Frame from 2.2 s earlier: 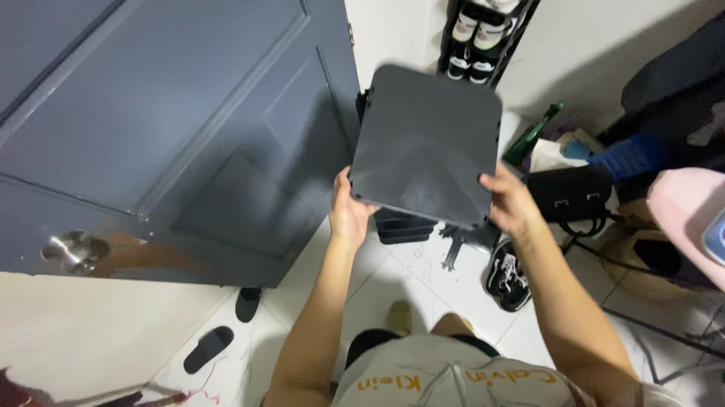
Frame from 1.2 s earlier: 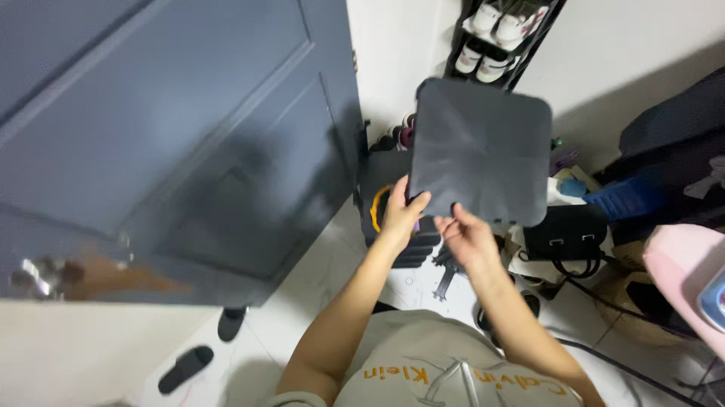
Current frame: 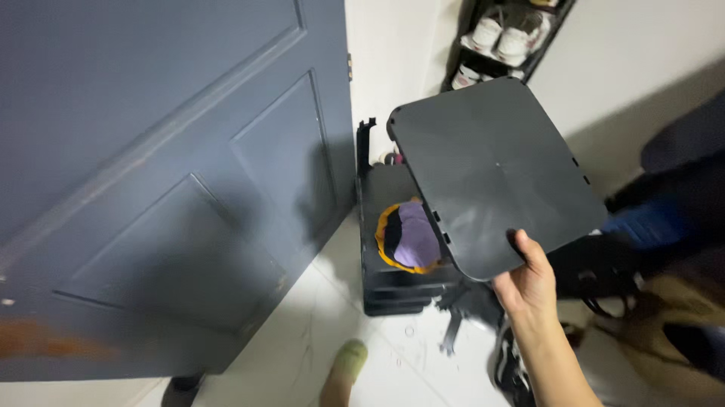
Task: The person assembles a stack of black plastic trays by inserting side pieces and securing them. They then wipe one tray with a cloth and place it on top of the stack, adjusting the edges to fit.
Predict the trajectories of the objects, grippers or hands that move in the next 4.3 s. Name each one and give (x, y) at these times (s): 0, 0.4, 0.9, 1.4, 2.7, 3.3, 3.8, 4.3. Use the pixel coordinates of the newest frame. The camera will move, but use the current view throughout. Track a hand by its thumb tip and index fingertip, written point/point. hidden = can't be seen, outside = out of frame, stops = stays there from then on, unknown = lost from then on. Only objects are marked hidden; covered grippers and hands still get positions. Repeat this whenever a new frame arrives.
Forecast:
black square plastic tray: (496, 172) (503, 169) (462, 163) (466, 166) (465, 180) (465, 180) (472, 192) (477, 199)
black multi-tier plastic tray rack: (402, 254) (402, 254) (402, 254) (395, 281) (403, 282) (400, 286) (398, 294) (404, 292)
left hand: (308, 332)/(305, 317) (302, 331)/(300, 320) (304, 219)/(307, 208) (377, 98)/(387, 117) (392, 106)/(402, 122) (383, 103)/(390, 110) (392, 207)/(404, 197) (414, 215)/(430, 216)
right hand: (522, 234)/(512, 228) (516, 235)/(505, 221) (479, 217)/(470, 199) (471, 219)/(466, 208) (446, 233)/(453, 210) (450, 230)/(452, 209) (479, 241)/(477, 226) (503, 249)/(498, 228)

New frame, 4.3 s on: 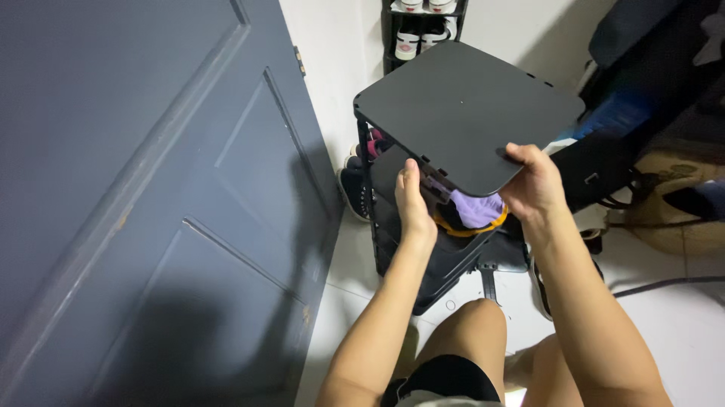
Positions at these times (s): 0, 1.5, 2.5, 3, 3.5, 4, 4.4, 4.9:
black square plastic tray: (464, 112) (476, 111) (478, 116) (482, 125) (489, 88) (483, 99) (482, 103) (477, 118)
black multi-tier plastic tray rack: (433, 240) (431, 228) (424, 227) (449, 238) (452, 230) (449, 230) (449, 231) (450, 236)
left hand: (408, 162)/(422, 161) (452, 162)/(449, 161) (456, 167)/(460, 180) (462, 162)/(461, 180) (458, 164)/(461, 173) (455, 164)/(458, 174) (458, 168)/(459, 178) (457, 171)/(455, 169)
right hand: (513, 147)/(497, 132) (551, 132)/(532, 133) (530, 181)/(512, 168) (529, 183)/(514, 180) (515, 183)/(508, 196) (517, 185)/(511, 184) (520, 188)/(512, 186) (517, 190)/(518, 203)

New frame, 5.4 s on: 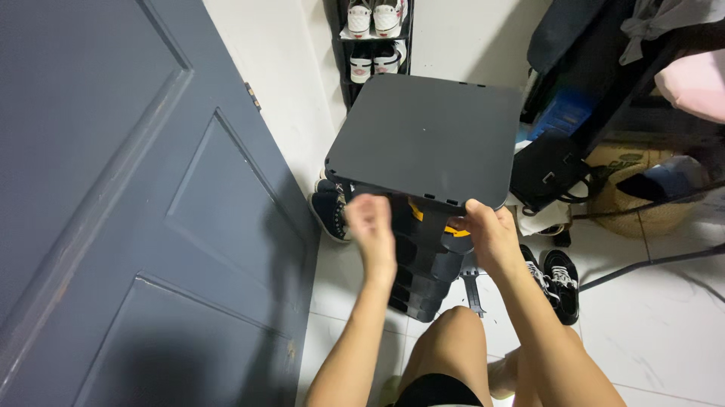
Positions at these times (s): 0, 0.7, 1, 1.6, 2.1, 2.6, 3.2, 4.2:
black square plastic tray: (426, 137) (435, 128) (434, 128) (392, 133) (397, 134) (397, 136) (395, 134) (409, 137)
black multi-tier plastic tray rack: (415, 251) (412, 247) (413, 245) (407, 246) (402, 248) (408, 245) (408, 236) (400, 254)
left hand: (380, 202)/(372, 198) (334, 155)/(338, 137) (335, 153)/(331, 144) (361, 201)/(342, 192) (455, 218)/(444, 220) (458, 165)/(446, 158) (457, 165)/(444, 153) (359, 209)/(367, 194)
right hand: (473, 203)/(458, 197) (476, 196)/(465, 191) (481, 190)/(468, 184) (477, 142)/(459, 140) (497, 140)/(490, 151) (492, 141)/(491, 170) (486, 140)/(489, 168) (415, 213)/(408, 208)

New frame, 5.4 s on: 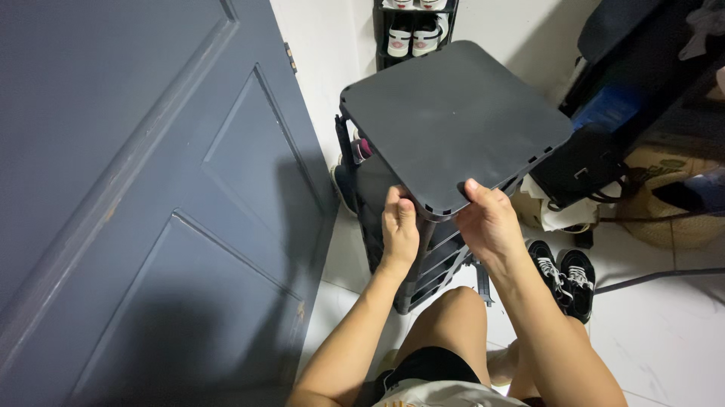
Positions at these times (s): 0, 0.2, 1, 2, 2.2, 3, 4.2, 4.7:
black square plastic tray: (454, 123) (455, 121) (457, 127) (452, 127) (448, 130) (446, 131) (437, 128) (438, 128)
left hand: (404, 203)/(417, 193) (408, 211)/(421, 194) (411, 211)/(430, 200) (420, 206)/(429, 201) (429, 198)/(435, 200) (418, 205)/(434, 203) (421, 201)/(412, 220) (419, 201)/(417, 218)
right hand: (472, 182)/(456, 179) (475, 180)/(460, 181) (479, 178)/(468, 186) (460, 220)/(475, 198) (451, 226)/(483, 198) (461, 228)/(478, 200) (447, 204)/(456, 242) (446, 208)/(456, 241)

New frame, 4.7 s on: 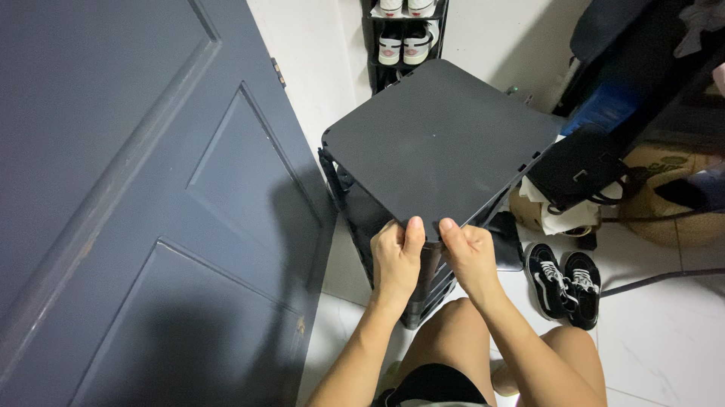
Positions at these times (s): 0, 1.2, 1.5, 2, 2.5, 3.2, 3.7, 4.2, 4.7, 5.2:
black square plastic tray: (436, 144) (439, 142) (435, 145) (434, 140) (411, 114) (410, 138) (415, 137) (412, 139) (415, 139) (418, 135)
black multi-tier plastic tray rack: (421, 262) (423, 259) (416, 265) (415, 256) (415, 232) (398, 244) (400, 243) (396, 244) (398, 243) (400, 240)
left hand: (419, 217)/(418, 233) (420, 218)/(420, 234) (368, 206)/(351, 194) (343, 144)/(329, 129) (363, 170)/(322, 156) (462, 230)/(443, 212) (458, 229)/(450, 209) (452, 225)/(447, 214) (448, 227)/(449, 217) (453, 205)/(452, 213)
right hand: (447, 222)/(458, 256) (450, 215)/(460, 250) (440, 240)/(456, 224) (426, 250)/(455, 210) (470, 186)/(495, 142) (505, 145)/(509, 135) (498, 195)/(479, 199) (498, 204)/(482, 199) (498, 211)/(485, 202) (485, 189)/(486, 219)

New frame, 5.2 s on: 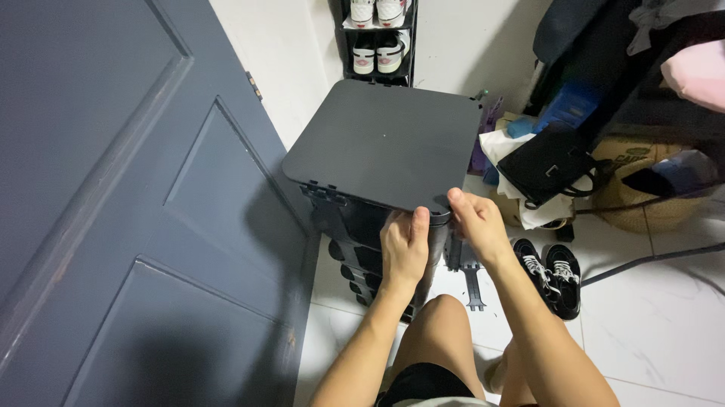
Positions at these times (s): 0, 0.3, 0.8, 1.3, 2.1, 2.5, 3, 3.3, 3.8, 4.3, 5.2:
black square plastic tray: (386, 142) (385, 148) (385, 153) (383, 152) (375, 153) (382, 143) (380, 147) stops
black multi-tier plastic tray rack: (376, 246) (376, 249) (375, 251) (385, 258) (375, 263) (397, 252) (399, 256) stops
left hand: (424, 209)/(426, 216) (430, 209)/(426, 239) (430, 219)/(431, 235) (360, 236)/(363, 241) (317, 202)/(313, 193) (373, 219)/(359, 199) (380, 222)/(364, 205) (378, 222)/(360, 205) stops
right hand: (456, 191)/(459, 220) (449, 199)/(464, 225) (453, 211)/(459, 236) (438, 229)/(457, 201) (434, 236)/(466, 178) (471, 187)/(488, 143) (417, 200)/(411, 204) (412, 204)/(408, 201) (414, 205)/(413, 198) stops

